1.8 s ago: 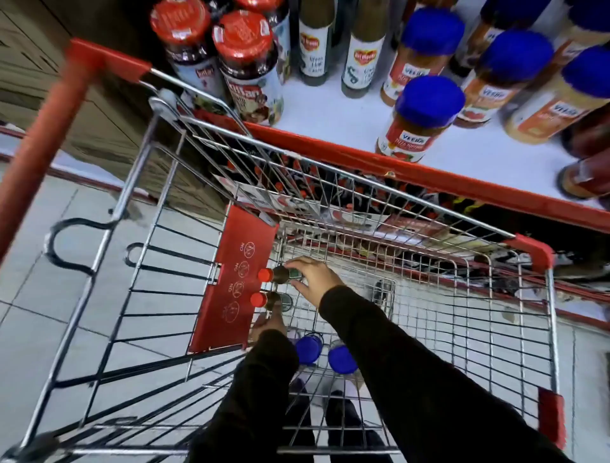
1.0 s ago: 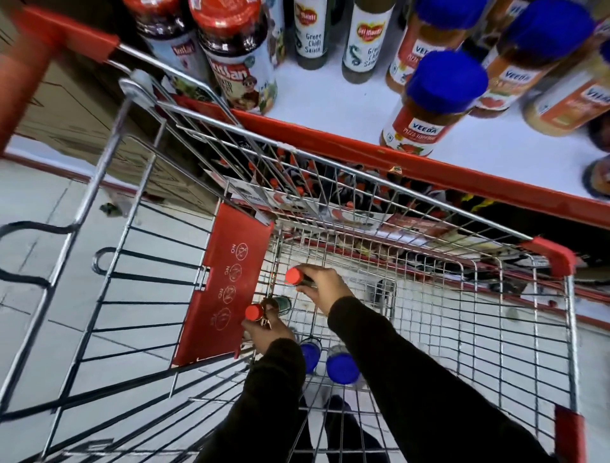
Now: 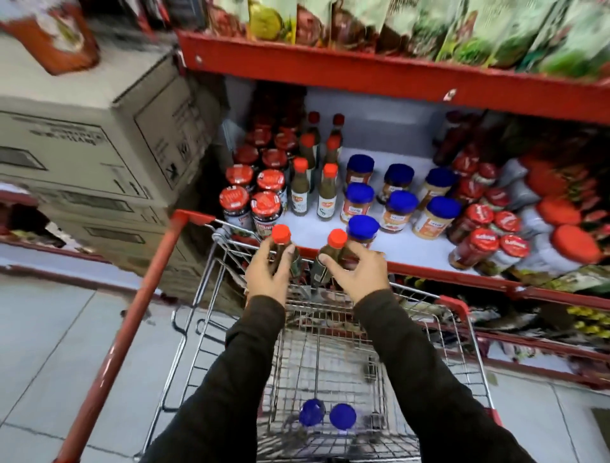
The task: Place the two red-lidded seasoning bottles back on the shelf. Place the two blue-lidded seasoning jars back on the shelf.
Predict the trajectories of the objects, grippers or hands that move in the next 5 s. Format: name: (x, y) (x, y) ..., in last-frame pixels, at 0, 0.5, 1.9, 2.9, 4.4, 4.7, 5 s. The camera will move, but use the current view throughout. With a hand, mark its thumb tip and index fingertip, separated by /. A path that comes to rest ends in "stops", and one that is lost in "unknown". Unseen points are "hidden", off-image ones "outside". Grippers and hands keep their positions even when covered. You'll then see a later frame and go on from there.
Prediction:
red-capped green sauce bottle: (283, 253) (295, 214) stops
red-capped green sauce bottle: (328, 259) (326, 222) stops
blue-lidded seasoning jar: (312, 412) (312, 412) (312, 412) (317, 389) (412, 236) stops
blue-lidded seasoning jar: (342, 416) (342, 416) (342, 416) (350, 393) (434, 243) stops
left hand: (290, 248)/(282, 236) (299, 207)/(292, 200) (319, 382)/(313, 366) (314, 396)/(315, 380) (405, 234)/(408, 221) (398, 234)/(400, 220) (407, 242)/(411, 210)
right hand: (322, 257)/(330, 248) (319, 221)/(328, 216) (346, 395)/(343, 369) (357, 407)/(348, 383) (446, 245)/(443, 227) (447, 240)/(441, 229) (440, 243)/(441, 209)

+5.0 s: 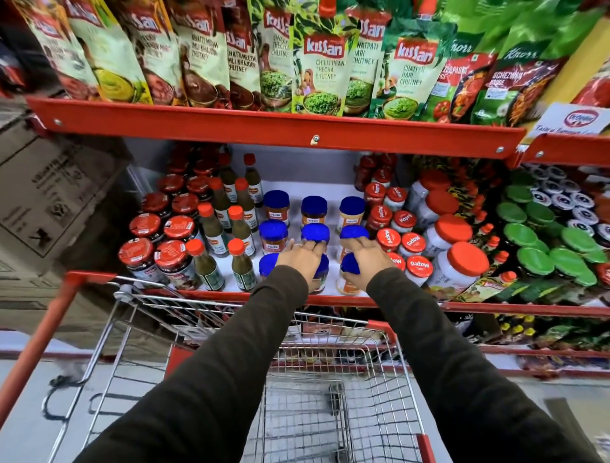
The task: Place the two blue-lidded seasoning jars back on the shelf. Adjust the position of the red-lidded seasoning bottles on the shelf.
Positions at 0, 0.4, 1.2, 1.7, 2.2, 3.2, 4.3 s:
left hand: (316, 276)/(319, 243) (270, 253)/(266, 213) (207, 256)/(201, 242) (199, 261)/(204, 241) (206, 261)/(207, 236) (203, 255)/(200, 231) (203, 258)/(203, 232)
right hand: (348, 273)/(347, 239) (296, 254)/(295, 227) (240, 257)/(234, 239) (231, 256)/(233, 243) (227, 262)/(234, 237) (234, 259)/(235, 243) (234, 260)/(233, 244)

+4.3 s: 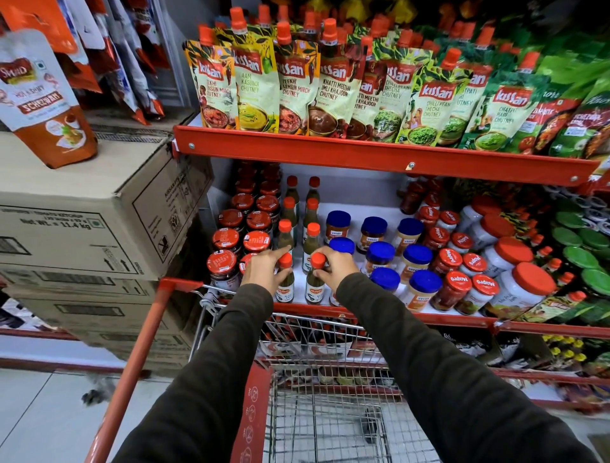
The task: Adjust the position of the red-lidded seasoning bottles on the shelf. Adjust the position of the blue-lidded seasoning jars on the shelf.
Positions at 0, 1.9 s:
left hand: (289, 270)/(288, 246) (374, 302)/(372, 299)
right hand: (318, 273)/(315, 258) (431, 305)/(419, 300)

